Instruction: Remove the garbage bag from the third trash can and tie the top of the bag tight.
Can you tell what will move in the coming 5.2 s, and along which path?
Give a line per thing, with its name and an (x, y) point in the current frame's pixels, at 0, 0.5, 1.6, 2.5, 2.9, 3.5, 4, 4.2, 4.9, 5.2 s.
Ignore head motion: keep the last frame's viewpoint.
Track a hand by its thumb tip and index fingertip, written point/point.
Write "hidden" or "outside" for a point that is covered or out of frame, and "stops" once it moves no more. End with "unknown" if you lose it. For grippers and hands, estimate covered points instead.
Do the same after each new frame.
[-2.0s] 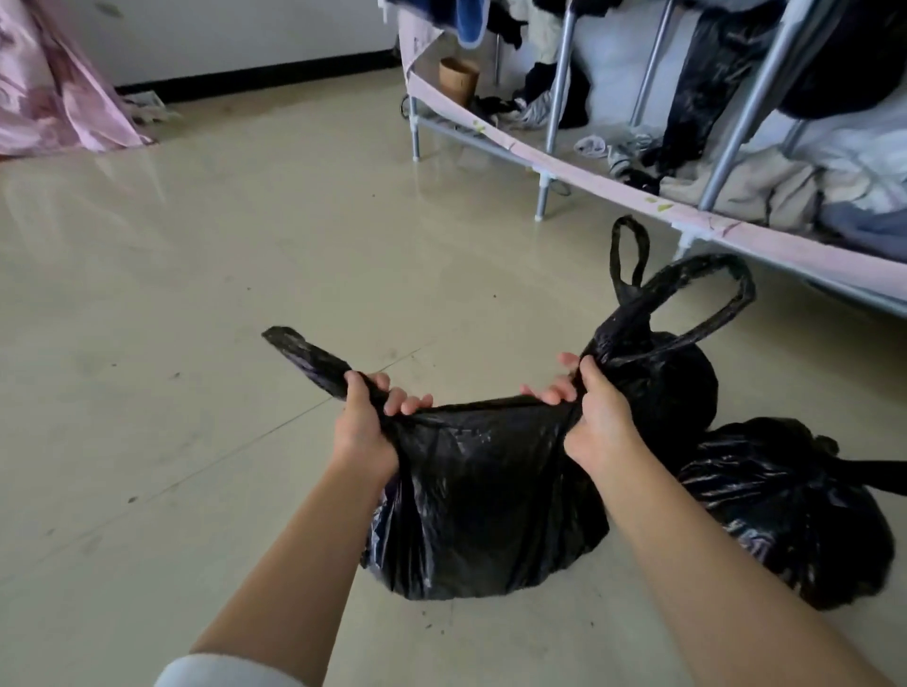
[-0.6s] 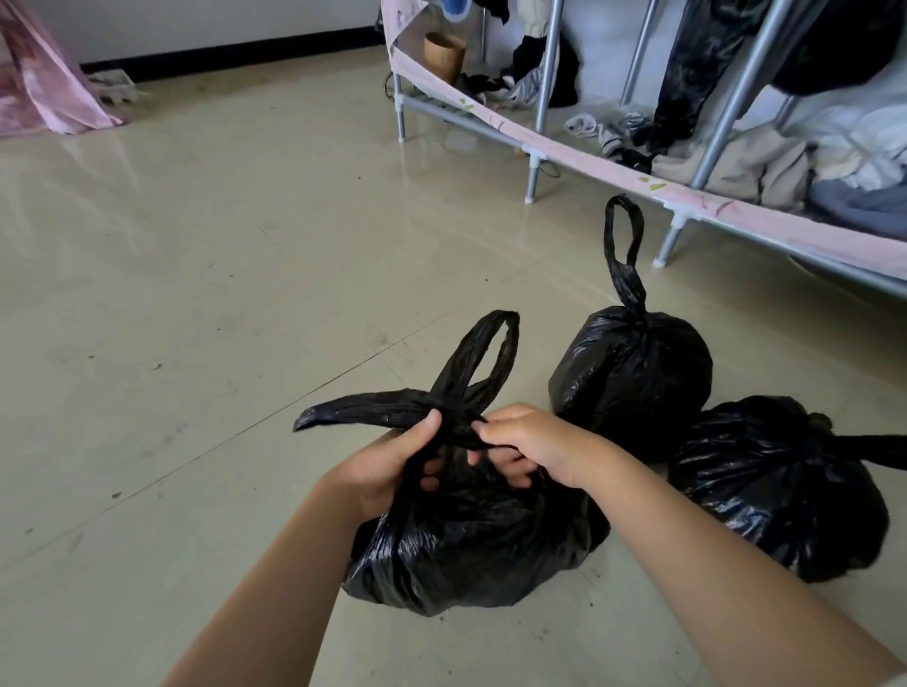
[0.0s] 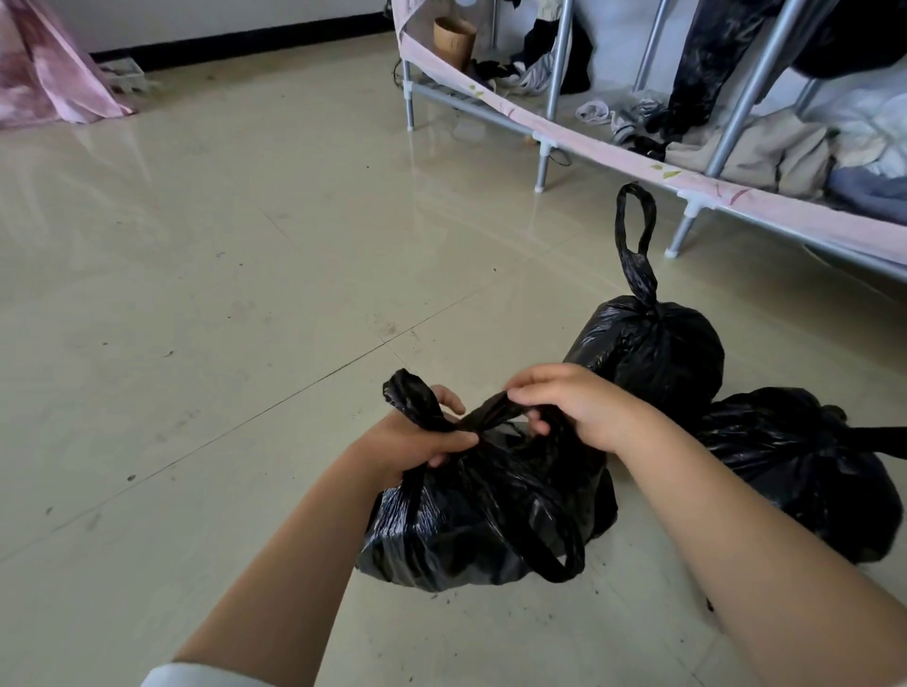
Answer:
black garbage bag: (482, 510) (485, 487) (492, 488) (489, 518) (507, 509) (529, 542) (490, 574) (489, 581) (491, 549) (494, 529)
left hand: (469, 440)/(465, 426) (411, 336)/(412, 370) (317, 346)/(351, 383) (347, 410)/(357, 428) (434, 397)/(446, 399) (482, 432)/(483, 485) (464, 449)/(453, 467) (518, 485)/(461, 456) (453, 429)/(475, 433) (474, 444)/(462, 454)
right hand: (504, 396)/(505, 397) (503, 371)/(484, 367) (571, 280)/(596, 321) (615, 396)/(621, 396) (536, 373)/(516, 385) (553, 391)/(542, 420) (527, 412)/(538, 434) (519, 403)/(528, 416) (498, 435)/(508, 463) (489, 467)/(505, 512)

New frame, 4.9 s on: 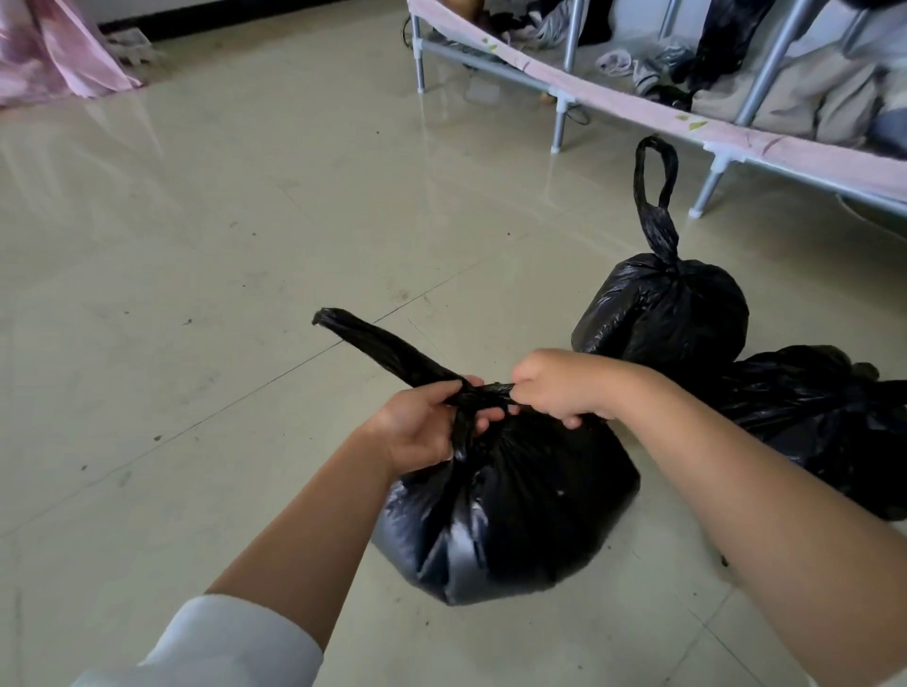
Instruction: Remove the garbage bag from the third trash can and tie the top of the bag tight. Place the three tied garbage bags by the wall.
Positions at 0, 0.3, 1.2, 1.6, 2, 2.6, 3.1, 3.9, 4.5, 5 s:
black garbage bag: (503, 499) (505, 479) (519, 522) (512, 521) (513, 520) (489, 520) (489, 526) (595, 459) (594, 436) (558, 446)
black garbage bag: (663, 319) (663, 319) (663, 319) (663, 319) (663, 319) (663, 319) (663, 319) (663, 319) (663, 319) (645, 334)
black garbage bag: (815, 425) (815, 425) (815, 425) (815, 425) (815, 425) (815, 425) (815, 425) outside (896, 383) (764, 412)
left hand: (465, 385)/(486, 386) (486, 398)/(473, 405) (460, 407)/(467, 396) (478, 409)/(498, 407) (504, 434)/(495, 430) (359, 373)/(375, 412) (424, 386)/(423, 423) (671, 266)/(642, 282) (626, 232)/(633, 230) (569, 264)/(579, 264)
right hand: (510, 389)/(519, 415) (501, 419)/(517, 462) (504, 414)/(484, 414) (503, 409)/(478, 389) (510, 434)/(476, 419) (503, 443)/(517, 453) (518, 476)/(539, 482) outside (725, 211)/(717, 206) (643, 251)/(640, 250)

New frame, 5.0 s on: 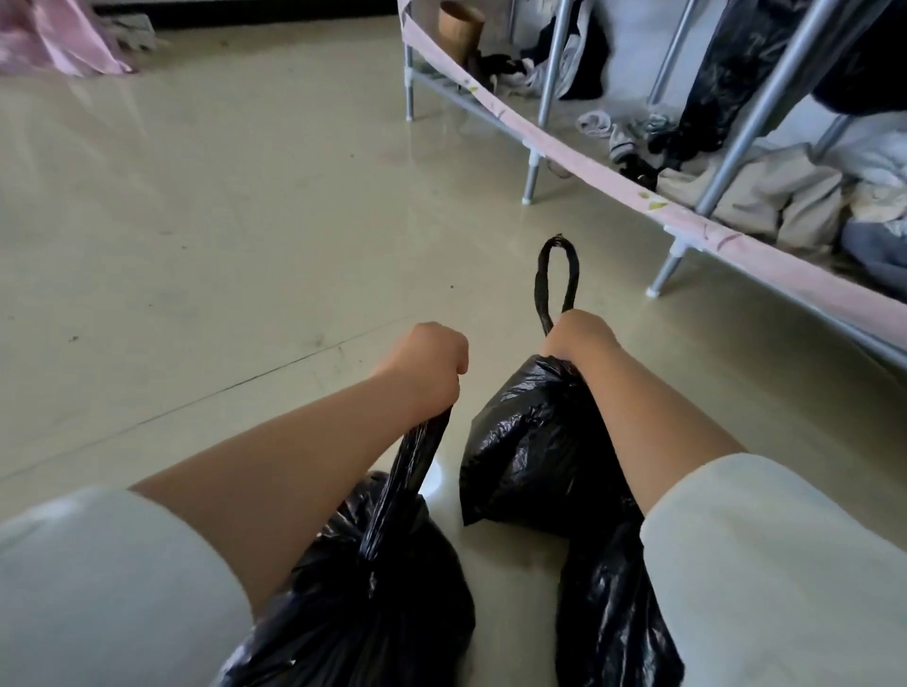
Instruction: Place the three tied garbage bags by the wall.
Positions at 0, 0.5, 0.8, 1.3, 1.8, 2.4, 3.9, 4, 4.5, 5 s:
black garbage bag: (368, 602) (360, 566) (196, 622) hidden hidden outside outside outside outside outside
black garbage bag: (536, 446) (521, 428) (447, 316) hidden hidden outside outside outside outside outside
black garbage bag: (612, 609) (651, 581) (545, 452) hidden hidden outside outside outside outside outside
left hand: (436, 365)/(458, 361) (437, 335)/(461, 337) (307, 329)/(342, 341) unknown
right hand: (552, 347)/(555, 340) (610, 244)/(636, 284) (567, 277)/(575, 258) unknown

